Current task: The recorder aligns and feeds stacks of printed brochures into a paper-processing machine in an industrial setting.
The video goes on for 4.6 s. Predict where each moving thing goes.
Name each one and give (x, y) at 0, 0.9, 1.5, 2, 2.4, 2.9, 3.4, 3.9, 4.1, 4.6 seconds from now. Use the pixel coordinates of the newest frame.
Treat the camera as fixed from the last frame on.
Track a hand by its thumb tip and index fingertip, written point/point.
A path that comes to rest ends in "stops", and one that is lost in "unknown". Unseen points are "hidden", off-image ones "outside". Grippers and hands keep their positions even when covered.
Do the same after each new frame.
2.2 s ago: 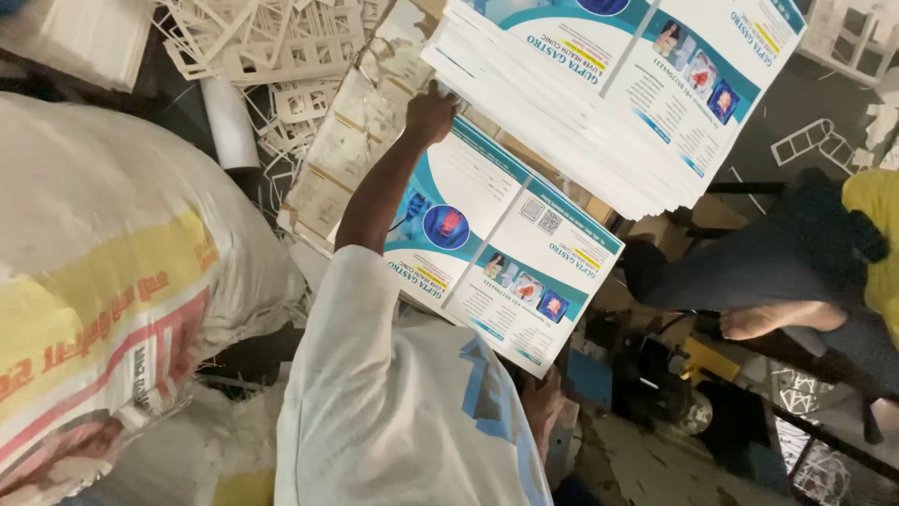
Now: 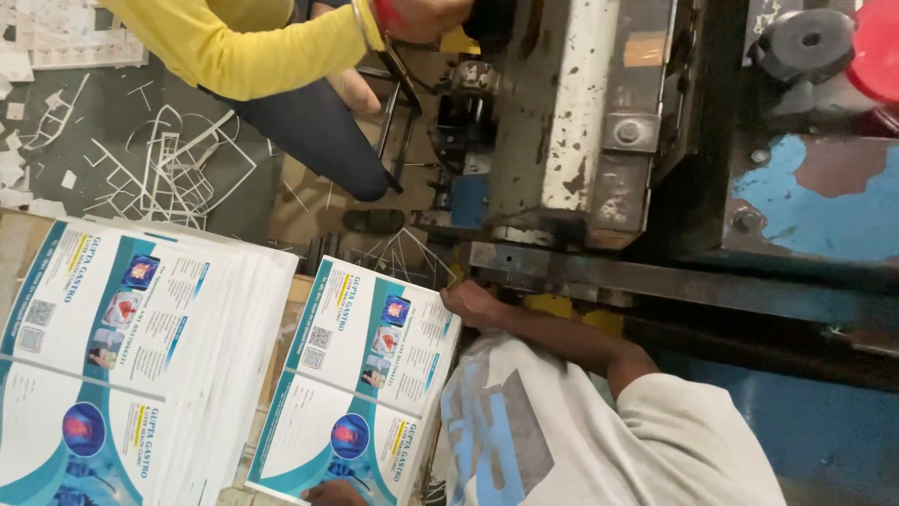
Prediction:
teal and white brochure sheet: (354, 394) (363, 356) hidden hidden hidden hidden hidden hidden hidden hidden
teal and white brochure sheet: hidden (607, 17) (393, 283) (366, 387) (365, 380) (335, 368) (335, 368) hidden hidden hidden
teal and white brochure sheet: hidden hidden (548, 38) (548, 38) (544, 37) (541, 35) (538, 34) (340, 318) (349, 353) (367, 367)
teal and white brochure sheet: hidden hidden hidden hidden hidden hidden hidden (543, 28) (543, 28) (573, 9)
left hand: (299, 485)/(325, 475) (472, 242)/(462, 230) (331, 392)/(321, 390) (312, 476)/(281, 490) (249, 438)/(248, 448) (306, 347)/(305, 345) (441, 206)/(410, 196) (310, 464)/(294, 463) (324, 482)/(314, 481) (254, 439)/(256, 454)
right hand: (447, 305)/(448, 301) (610, 126)/(612, 82) (467, 295)/(456, 264) (465, 306)/(458, 281) (477, 296)/(480, 294) (462, 289)/(459, 272) (518, 102)/(534, 73) (476, 306)/(453, 269) (487, 296)/(464, 266) (478, 286)/(474, 275)

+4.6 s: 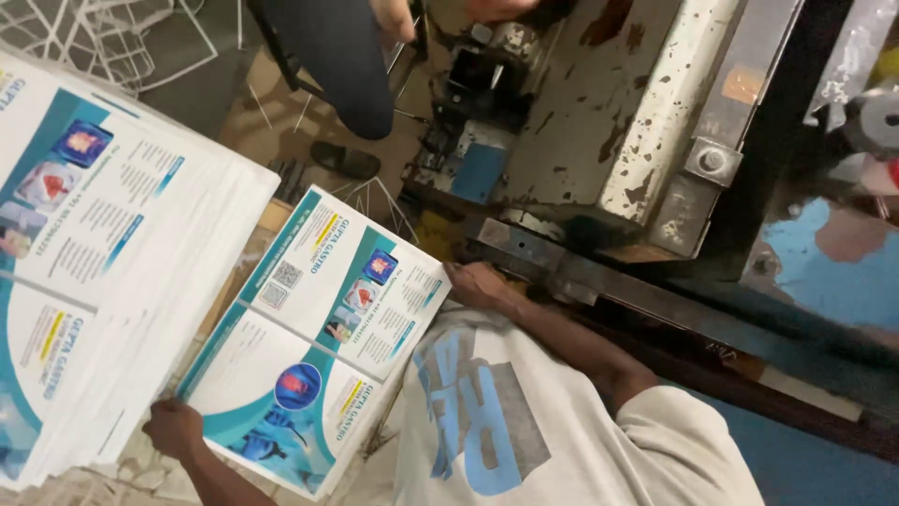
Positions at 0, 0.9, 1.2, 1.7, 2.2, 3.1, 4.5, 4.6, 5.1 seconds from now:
teal and white brochure sheet: (315, 344) (325, 307) (325, 307) hidden hidden hidden hidden hidden hidden
teal and white brochure sheet: (644, 50) (714, 35) (541, 92) (289, 320) (283, 322) (324, 278) hidden hidden hidden
teal and white brochure sheet: hidden hidden hidden (595, 16) (595, 16) (595, 16) (300, 334) (295, 326) (311, 319)
left hand: (162, 392)/(160, 406) (473, 244)/(468, 232) (457, 205)/(439, 212) (237, 444)/(221, 441) (141, 379)/(127, 392) (438, 233)/(436, 227) (182, 389)/(135, 400) (152, 382)/(142, 390) (199, 347)/(197, 348)
right hand: (447, 283)/(445, 270) (662, 142)/(684, 111) (489, 177)/(499, 149) (435, 283)/(423, 237) (434, 274)/(425, 251) (624, 199)/(633, 171) (431, 280)/(423, 252) (431, 283)/(429, 254) (462, 267)/(461, 232)

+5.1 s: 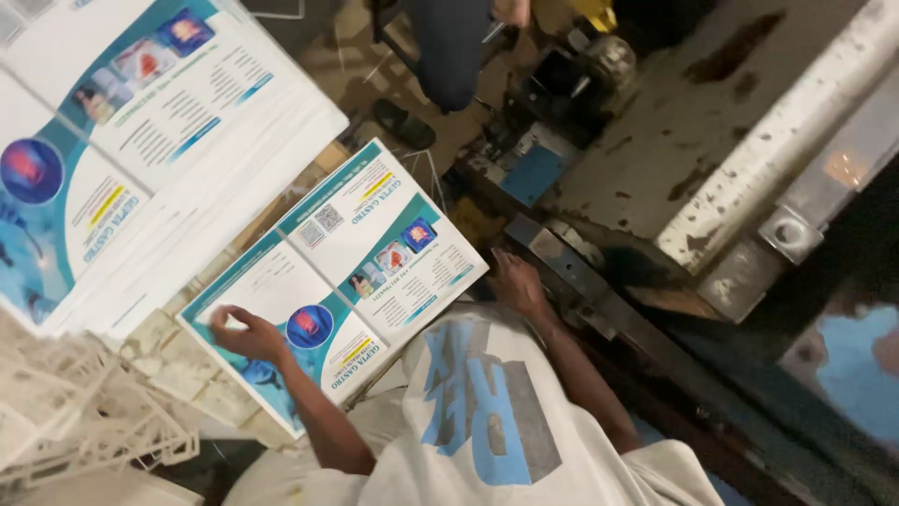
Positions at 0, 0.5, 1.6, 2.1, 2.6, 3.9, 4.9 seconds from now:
teal and white brochure sheet: hidden (739, 77) (327, 321) (326, 308) (484, 306) hidden hidden
teal and white brochure sheet: hidden hidden hidden hidden (840, 139) (326, 326) (412, 299)
left hand: (235, 304)/(232, 303) (510, 218)/(489, 192) (236, 360)/(180, 369) (182, 351)/(186, 350) unknown
right hand: (490, 280)/(496, 246) (718, 112)/(732, 82) (480, 302)/(467, 266) (480, 291)/(471, 266) (743, 235)/(776, 211) (475, 306)/(473, 267) (754, 161)/(781, 129)

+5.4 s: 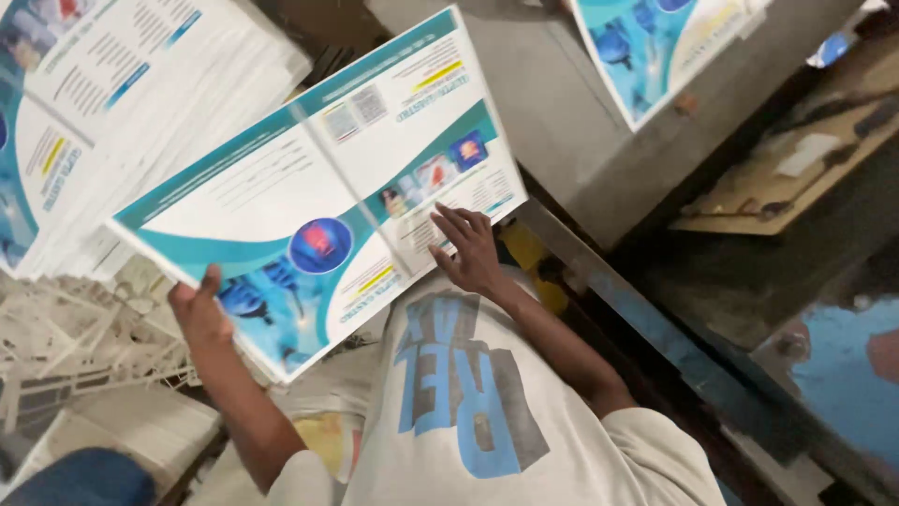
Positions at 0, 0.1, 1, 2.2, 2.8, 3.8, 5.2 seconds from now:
teal and white brochure sheet: (351, 193) (287, 244) (273, 248) (274, 283) hidden hidden hidden
teal and white brochure sheet: (660, 35) (660, 35) hidden (480, 140) (305, 280) (366, 250) hidden
teal and white brochure sheet: hidden hidden hidden (739, 35) hidden hidden (317, 287)
left hand: (224, 268)/(207, 258) (181, 326)/(171, 317) (144, 250)/(145, 251) (346, 215)/(332, 203) (257, 349)/(253, 353) (466, 206)/(461, 197) (220, 296)/(181, 296)
right hand: (432, 249)/(432, 214) (430, 263)/(428, 223) (442, 238)/(437, 226) (472, 221)/(478, 189) (463, 268)/(451, 229) (569, 281)/(576, 260) (477, 272)/(456, 238)

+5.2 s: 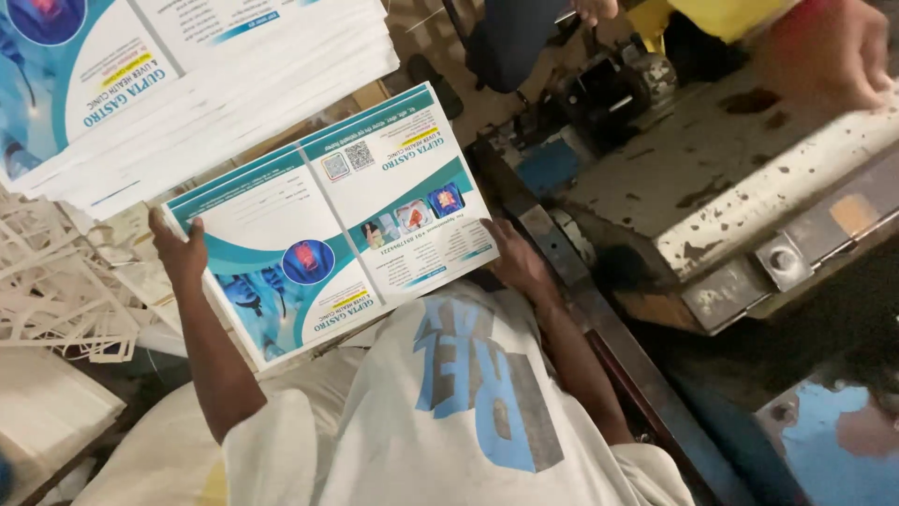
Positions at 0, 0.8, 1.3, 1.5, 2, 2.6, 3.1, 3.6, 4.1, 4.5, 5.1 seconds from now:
teal and white brochure sheet: (341, 228) (411, 233) (411, 233) (411, 233) hidden hidden hidden hidden hidden hidden hidden
teal and white brochure sheet: hidden hidden (808, 176) (612, 178) (339, 247) (343, 238) (575, 317) (575, 317) hidden hidden hidden
teal and white brochure sheet: hidden hidden hidden (764, 164) (764, 164) hidden hidden (724, 199) (369, 298) (356, 277) (376, 274)
left hand: (202, 224)/(158, 212) (409, 205)/(407, 206) (560, 213)/(530, 176) (435, 216)/(409, 198) (231, 291)/(215, 286) (229, 272)/(184, 277) (443, 244)/(433, 238) (581, 227)/(545, 198) (239, 355)/(217, 336) (233, 289)/(176, 280) (203, 258)/(182, 259)
right hand: (490, 259)/(482, 220) (558, 273)/(562, 255) (619, 208)/(644, 192) (522, 248)/(531, 223) (485, 273)/(485, 246) (483, 270)/(503, 236) (594, 310)/(604, 276) (633, 227)/(654, 209) (508, 312)/(516, 270) (497, 304)/(492, 263) (522, 279)/(529, 266)

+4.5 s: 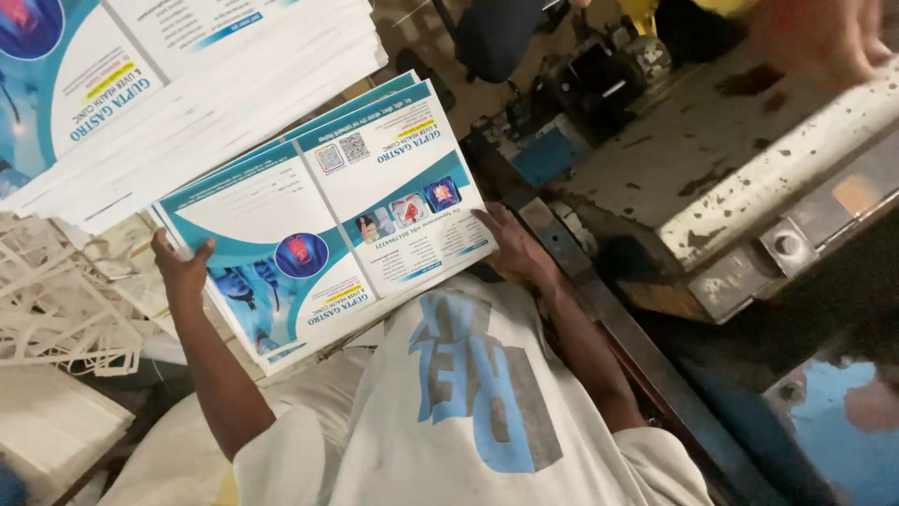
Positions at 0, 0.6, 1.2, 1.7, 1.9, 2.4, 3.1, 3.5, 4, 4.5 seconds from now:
teal and white brochure sheet: (337, 222) (359, 219) (462, 197) hidden hidden hidden hidden hidden hidden hidden
teal and white brochure sheet: hidden hidden (826, 180) (428, 200) (371, 229) (347, 219) (392, 205) (392, 205) hidden hidden
teal and white brochure sheet: hidden hidden hidden outside outside hidden hidden (881, 144) (483, 207) (399, 226)
left hand: (212, 239)/(152, 228) (180, 204)/(157, 205) (603, 202)/(583, 160) (296, 257)/(281, 250) (252, 283)/(233, 268) (216, 268)/(211, 274) (541, 216)/(538, 206) (601, 178)/(578, 137) (309, 269)/(287, 261) (276, 265)/(261, 281)
right hand: (482, 251)/(476, 208) (507, 225)/(514, 213) (802, 199)/(834, 182) (546, 270)/(554, 230) (520, 285)/(528, 233) (512, 255)/(507, 238) (614, 289)/(619, 270) (686, 166)/(725, 153) (554, 245)/(571, 216) (525, 253)/(534, 215)

